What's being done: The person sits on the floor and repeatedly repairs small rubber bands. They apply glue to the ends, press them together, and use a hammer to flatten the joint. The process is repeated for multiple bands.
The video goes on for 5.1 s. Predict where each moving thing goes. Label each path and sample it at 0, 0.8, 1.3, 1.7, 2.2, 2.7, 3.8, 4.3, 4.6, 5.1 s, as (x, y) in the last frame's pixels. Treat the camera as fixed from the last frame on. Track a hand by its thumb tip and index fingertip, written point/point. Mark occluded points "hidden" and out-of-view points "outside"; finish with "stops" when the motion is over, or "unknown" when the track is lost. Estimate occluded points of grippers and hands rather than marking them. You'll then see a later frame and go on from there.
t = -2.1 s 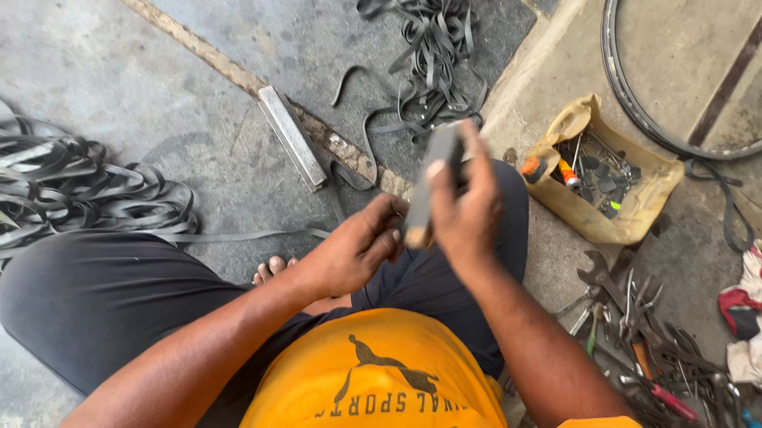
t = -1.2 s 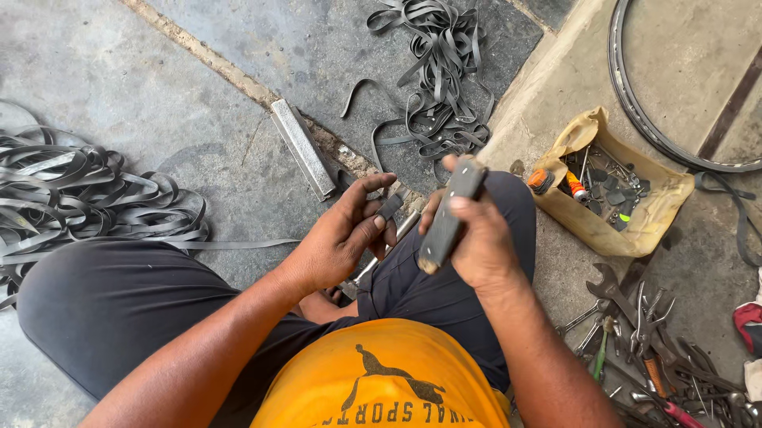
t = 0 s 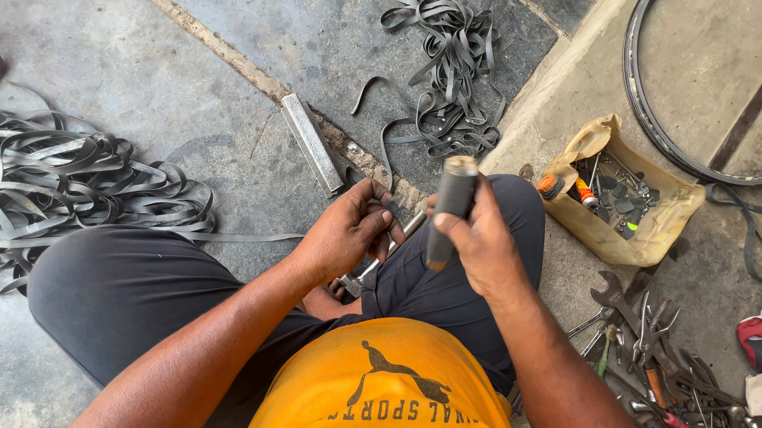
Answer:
dark grey sanding block: (450, 212) (405, 269) (408, 249) (403, 266) (420, 227) (443, 190) (410, 266) (408, 253) (442, 214) (415, 264)
left hand: (385, 210)/(390, 208) (390, 219)/(400, 206) (391, 227)/(397, 215) (388, 221)/(398, 211) (396, 232)/(408, 220) (404, 236)/(415, 224) (387, 215)/(396, 200) (390, 220)/(399, 208) (393, 219)/(404, 208) (393, 222)/(406, 208)
right hand: (440, 212)/(460, 170) (397, 221)/(439, 161) (406, 225)/(436, 175) (402, 236)/(431, 181) (422, 197)/(454, 152) (440, 170)/(478, 135) (412, 235)/(448, 178) (406, 229)/(440, 177) (450, 190)/(487, 153) (420, 231)/(455, 177)

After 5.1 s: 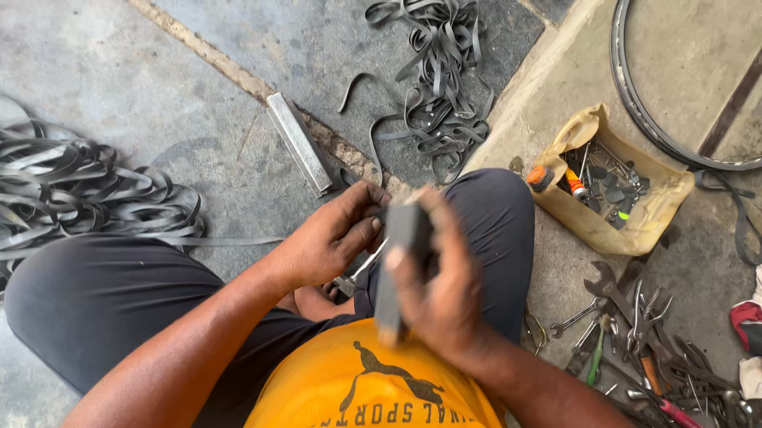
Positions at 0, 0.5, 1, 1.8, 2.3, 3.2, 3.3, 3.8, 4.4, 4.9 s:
dark grey sanding block: (401, 269) (402, 254) (546, 227) (543, 276) stops
grey rubber strip: (376, 212) (358, 203) (343, 195) (378, 221) (393, 215) (396, 202) (396, 200) (398, 193) (398, 207) (401, 220)
orange and yellow glue tube: (575, 183) (575, 183) (575, 183) (575, 183) (575, 183) (575, 183) (575, 183) (627, 160) (400, 235) (400, 252)
small black tube cap: (583, 200) (583, 200) (583, 200) (583, 200) (583, 200) (616, 188) (620, 187) (640, 180) hidden hidden
left hand: (380, 226)/(393, 211) (385, 230)/(396, 217) (334, 184)/(336, 179) (390, 223)/(394, 171) (402, 220)/(408, 210) (398, 217)/(400, 236) (394, 217)/(397, 233) (390, 209)/(404, 210) (391, 219)/(402, 227) (394, 233)/(404, 243)
right hand: (406, 235)/(439, 179) (399, 225)/(434, 170) (540, 242)/(568, 194) (478, 156)/(489, 152) (407, 211)/(411, 214) (613, 171)/(617, 163) (617, 177)/(623, 171) (620, 178)/(642, 166) (423, 227)/(426, 208) (434, 258)/(449, 229)

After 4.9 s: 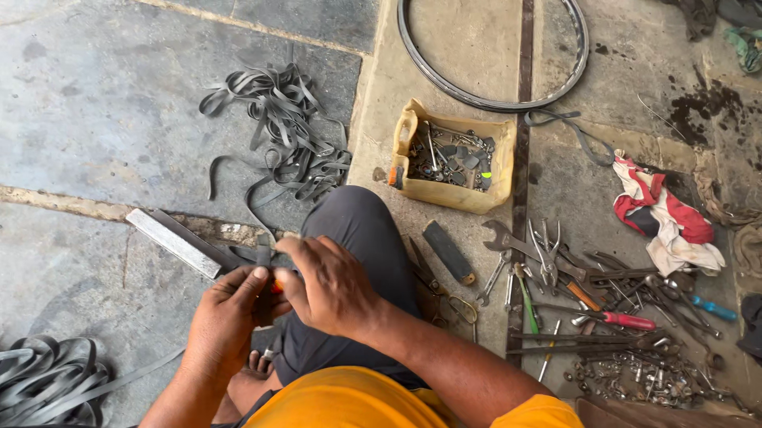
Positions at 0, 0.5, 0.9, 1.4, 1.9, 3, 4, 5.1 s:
grey rubber strip: (263, 256) (274, 256) (270, 240) (262, 236) (263, 240) (326, 248) (323, 251) (302, 220)
orange and yellow glue tube: (276, 285) (282, 292) (278, 280) (274, 267) (267, 258) (358, 212) (336, 223) (363, 206)
left hand: (259, 270)/(278, 276) (268, 270)/(285, 274) (264, 255)/(279, 264) (254, 245)/(274, 254) (256, 251)/(276, 254) (323, 250)/(329, 268) (320, 251)/(326, 271) (289, 237)/(310, 228)
right hand: (280, 274)/(278, 242) (290, 274)/(288, 247) (297, 277)/(276, 261) (405, 211)/(400, 201) (384, 213)/(381, 210) (359, 211)/(372, 179) (339, 231)/(342, 195) (369, 194)/(369, 184)

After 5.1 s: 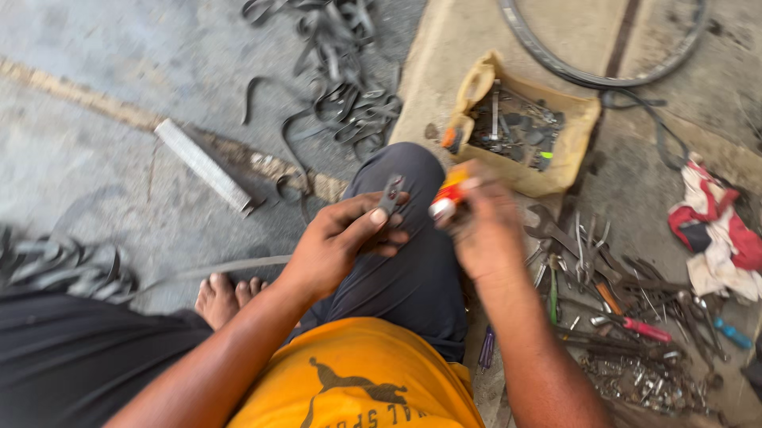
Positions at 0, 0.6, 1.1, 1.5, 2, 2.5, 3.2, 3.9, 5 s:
dark grey sanding block: hidden (495, 228) (495, 228) (495, 228) (495, 228) (495, 228) (495, 228) (453, 201) (402, 251)
grey rubber strip: (389, 199) (336, 176) (354, 188) (358, 188) (364, 188) (370, 192) (360, 194) (411, 226) (409, 239)
orange and yellow glue tube: (451, 193) (355, 203) (370, 212) (374, 215) (381, 218) (396, 206) (469, 131) stops
small black tube cap: hidden hidden (421, 212) (403, 215) hidden hidden (465, 110) stops
left hand: (375, 216)/(394, 208) (335, 185)/(353, 190) (350, 195)/(366, 199) (353, 198)/(369, 205) (358, 205)/(374, 208) (364, 205)/(378, 198) (352, 204)/(364, 219) (397, 235)/(397, 241) (402, 249)/(399, 256)
right hand: (465, 182)/(464, 170) (514, 215)/(531, 205) (428, 219)/(430, 205) (404, 218)/(407, 206) (405, 202)/(402, 189) (428, 188)/(427, 173) (478, 173)/(494, 166) (453, 221)/(450, 200) (411, 293)/(414, 242)

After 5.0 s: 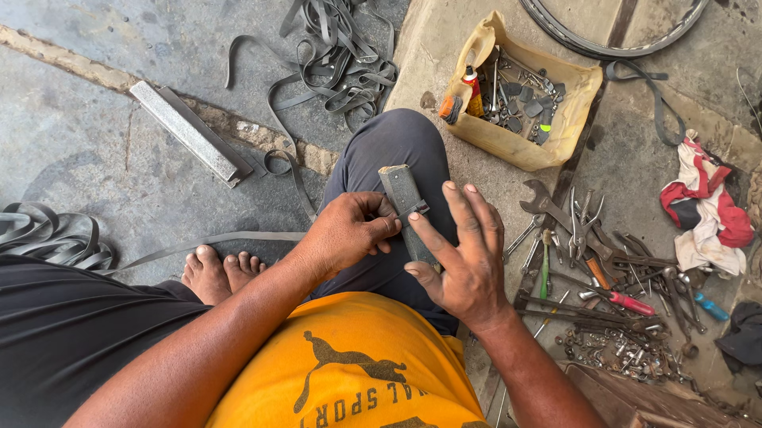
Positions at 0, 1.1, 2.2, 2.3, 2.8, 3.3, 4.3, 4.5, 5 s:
grey rubber strip: (407, 214) (402, 222) (393, 231) (392, 232) (394, 234) (398, 229) (397, 222) stops
left hand: (400, 224)/(396, 231) (395, 226)/(392, 231) (382, 235)/(381, 244) (381, 234)/(380, 242) (382, 239)/(382, 246) (389, 233)/(384, 242) (388, 230)/(385, 237) stops
right hand: (410, 268)/(413, 217) (405, 271)/(415, 215) (401, 275)/(409, 221) (398, 275)/(405, 225) (400, 269)/(408, 223) (411, 275)/(415, 221) (382, 272)/(398, 215) (382, 272)/(396, 216) (401, 279)/(417, 237)

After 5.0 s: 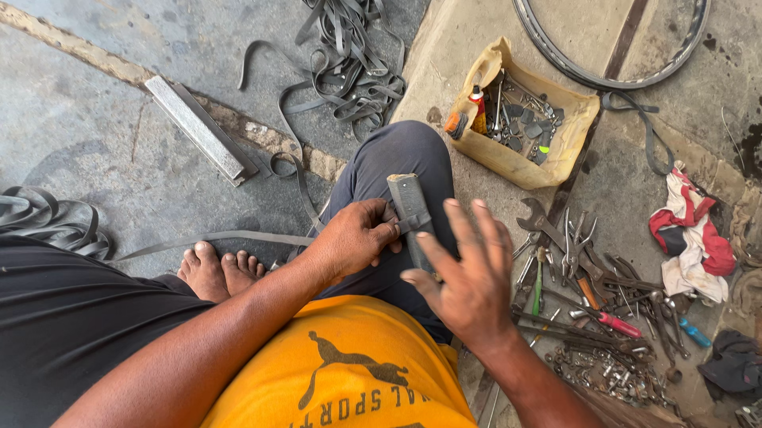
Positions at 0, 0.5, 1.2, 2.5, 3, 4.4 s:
dark grey sanding block: (416, 222) (445, 209) (477, 187) (481, 216) stops
grey rubber strip: (412, 222) (407, 211) (244, 83) (243, 114) (242, 110) (253, 114)
left hand: (398, 227)/(393, 235) (395, 214)/(394, 223) (245, 100)/(244, 99) (241, 132)/(243, 130) (245, 131)/(247, 131) (255, 136)/(257, 134)
right hand: (409, 278)/(427, 238) (443, 235)/(486, 186) (475, 182)/(480, 156) (402, 228)/(413, 187) (408, 212)/(429, 177) (384, 250)/(394, 205)

